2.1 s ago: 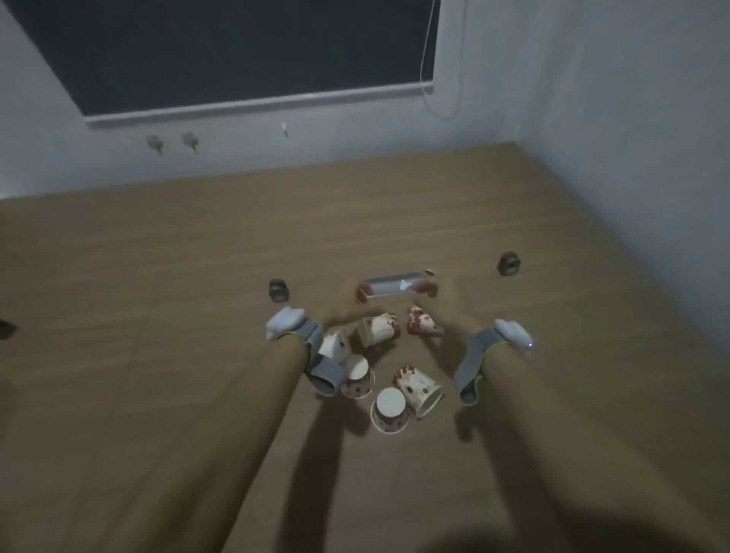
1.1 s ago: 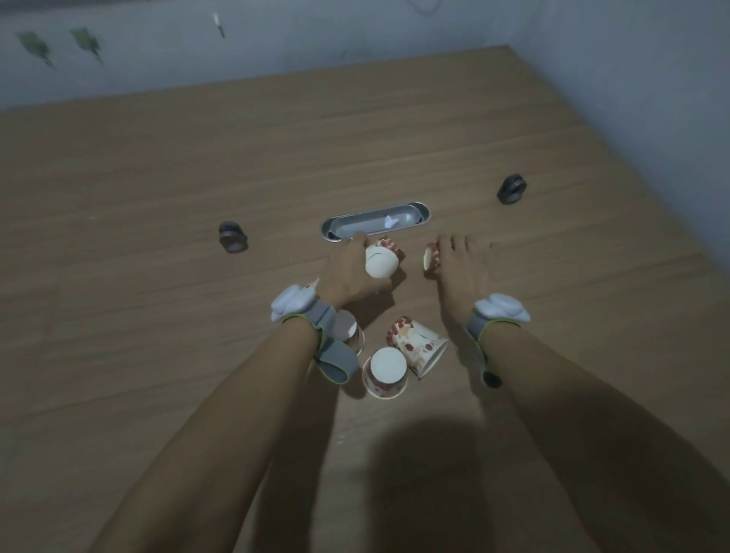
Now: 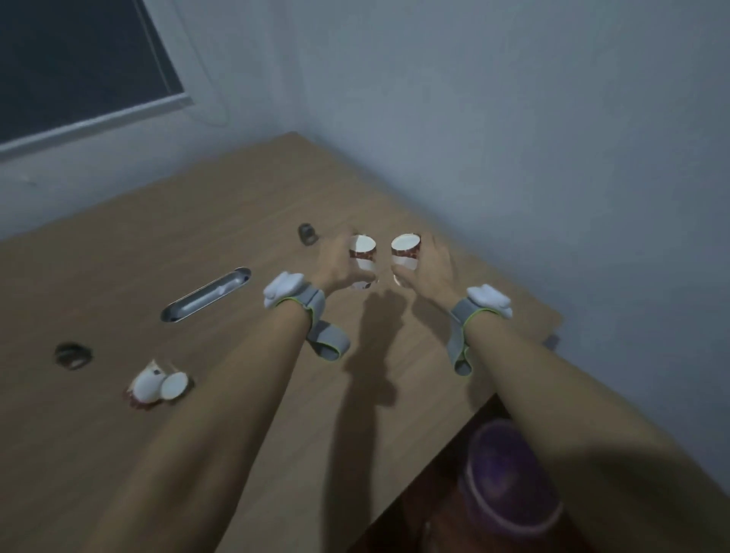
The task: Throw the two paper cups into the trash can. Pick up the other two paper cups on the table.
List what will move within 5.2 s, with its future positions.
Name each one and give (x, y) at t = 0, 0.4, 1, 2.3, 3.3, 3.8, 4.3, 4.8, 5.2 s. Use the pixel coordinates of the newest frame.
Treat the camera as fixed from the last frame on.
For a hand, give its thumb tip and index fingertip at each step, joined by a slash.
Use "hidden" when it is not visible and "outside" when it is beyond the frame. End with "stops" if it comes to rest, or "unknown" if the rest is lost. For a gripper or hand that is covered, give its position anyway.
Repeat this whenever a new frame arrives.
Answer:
patterned paper cup: (363, 260) (464, 278) (542, 384) (492, 466) stops
patterned paper cup: (405, 257) (511, 280) (608, 390) (488, 484) stops
patterned paper cup: (217, 406) (217, 406) (217, 406) (217, 406) (217, 406) (217, 406) (217, 406) (225, 408) (225, 391)
patterned paper cup: (248, 377) (248, 377) (248, 377) (248, 377) (248, 377) (248, 377) (248, 377) (245, 375) (254, 356)
left hand: (376, 275)/(359, 240) (490, 295)/(480, 259) (594, 395)/(591, 362) (533, 335)/(519, 314) (261, 337)/(242, 321) (200, 389)/(177, 365) (212, 414)/(193, 378) (231, 407)/(220, 380) (228, 390)/(214, 363)
right hand: (394, 267)/(415, 240) (513, 286)/(538, 259) (629, 392)/(660, 368) (563, 322)/(566, 314) (283, 308)/(292, 293) (208, 350)/(213, 328) (211, 367)/(215, 346) (226, 382)/(233, 361) (236, 375)/(249, 331)

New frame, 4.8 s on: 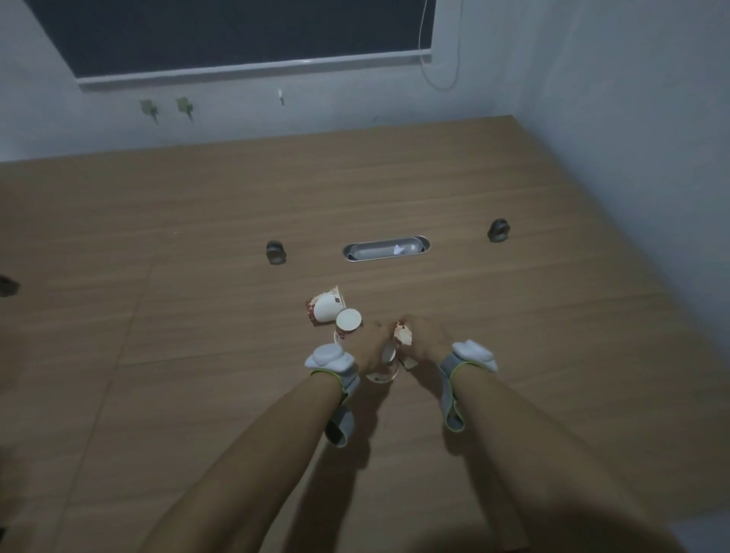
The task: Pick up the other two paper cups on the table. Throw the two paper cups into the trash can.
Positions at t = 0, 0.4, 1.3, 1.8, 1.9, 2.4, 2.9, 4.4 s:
patterned paper cup: (386, 363) (390, 348) (397, 345) (422, 326) (436, 327) (553, 367) (694, 444) outside
patterned paper cup: (405, 341) (419, 328) (433, 342) (456, 328) (472, 329) (594, 383) outside outside
left hand: (393, 366)/(388, 335) (394, 348)/(389, 318) (399, 343)/(399, 317) (422, 319)/(424, 298) (438, 322)/(441, 299) (563, 363)/(570, 332) (706, 451)/(714, 415) outside
right hand: (396, 341)/(404, 324) (407, 340)/(428, 304) (429, 344)/(436, 320) (451, 334)/(460, 305) (465, 336)/(477, 306) (588, 388)/(604, 359) outside outside

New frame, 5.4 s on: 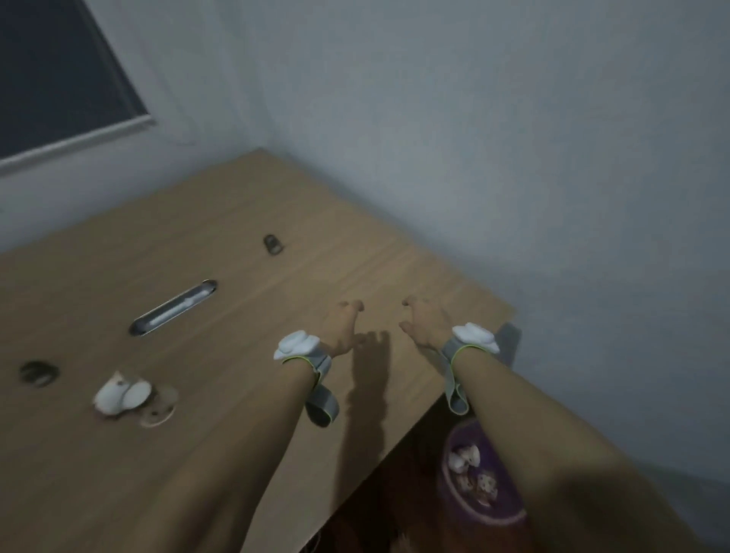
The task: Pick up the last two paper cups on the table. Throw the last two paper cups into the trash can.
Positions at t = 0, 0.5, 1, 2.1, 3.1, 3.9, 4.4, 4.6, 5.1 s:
patterned paper cup: (149, 401) (149, 401) (149, 401) (138, 406) (155, 380) (270, 339) (370, 319) (397, 313) (457, 309)
patterned paper cup: (112, 396) (112, 396) (112, 396) (100, 393) (216, 352) (339, 326) (433, 321) (461, 321) (507, 329)
left hand: (367, 334)/(359, 307) (214, 373)/(196, 351) (125, 410)/(103, 390) (144, 409)/(137, 412) (158, 380)/(146, 362) (274, 341)/(270, 313) (373, 321)/(372, 291) (401, 315)/(401, 286) (463, 310)/(466, 283)
right hand: (400, 322)/(406, 302) (260, 336)/(257, 315) (171, 358)/(163, 341) (102, 395)/(94, 388) (208, 353)/(209, 332) (332, 328)/(334, 304) (430, 321)/(432, 299) (459, 321)/(463, 301) (507, 329)/(514, 310)

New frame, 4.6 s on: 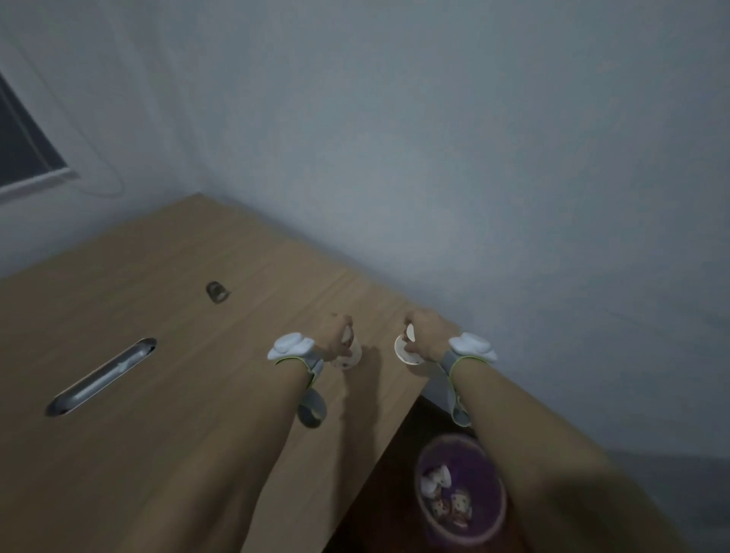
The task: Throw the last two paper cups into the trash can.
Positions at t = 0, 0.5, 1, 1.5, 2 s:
patterned paper cup: (348, 348) (403, 336) (444, 353) (468, 371) (496, 390)
patterned paper cup: (408, 345) (451, 347) (491, 371) (517, 390) (545, 409)
left hand: (352, 348)/(349, 320) (409, 335)/(408, 309) (448, 357)/(446, 333) (474, 379)/(473, 353) (504, 398)/(499, 370)
right hand: (407, 346)/(408, 326) (449, 347)/(453, 328) (487, 372)/(494, 352) (514, 389)/(519, 366) (537, 408)/(543, 386)

